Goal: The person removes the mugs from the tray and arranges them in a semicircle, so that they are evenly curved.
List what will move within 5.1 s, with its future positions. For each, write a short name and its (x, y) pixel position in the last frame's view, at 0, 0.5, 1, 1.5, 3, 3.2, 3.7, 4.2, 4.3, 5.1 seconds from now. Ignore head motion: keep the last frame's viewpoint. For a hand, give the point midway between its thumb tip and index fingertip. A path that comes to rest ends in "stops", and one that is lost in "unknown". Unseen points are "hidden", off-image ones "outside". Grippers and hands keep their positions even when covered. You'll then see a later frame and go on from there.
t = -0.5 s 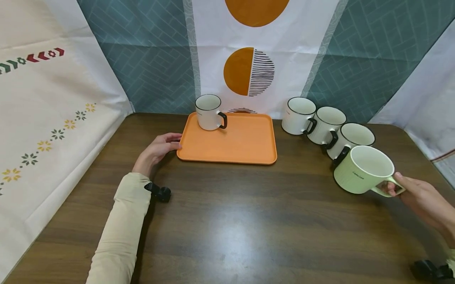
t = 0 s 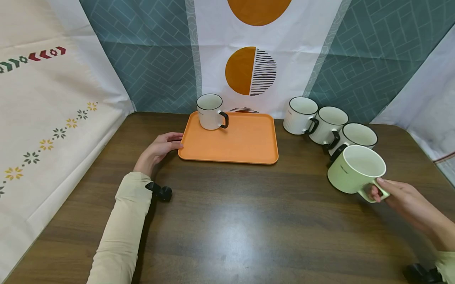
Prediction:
white mug with black rim and handle: (210, 111) (210, 111) (210, 111) (210, 111) (210, 111) (210, 111) (211, 112) (214, 115) (214, 115) (220, 121)

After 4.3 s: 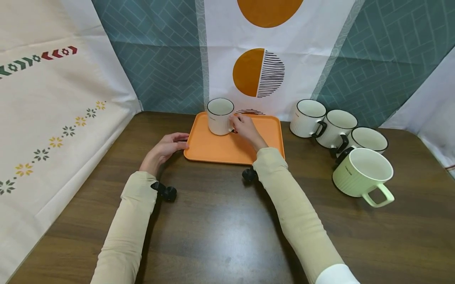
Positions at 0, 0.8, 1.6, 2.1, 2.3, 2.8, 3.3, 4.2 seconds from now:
white mug with black rim and handle: (220, 116) (227, 122) (248, 121) (269, 136) (279, 147) (305, 165) (325, 175) (332, 180)
right hand: (230, 120) (237, 125) (263, 127) (287, 146) (298, 156) (325, 175) (348, 189) (352, 196)

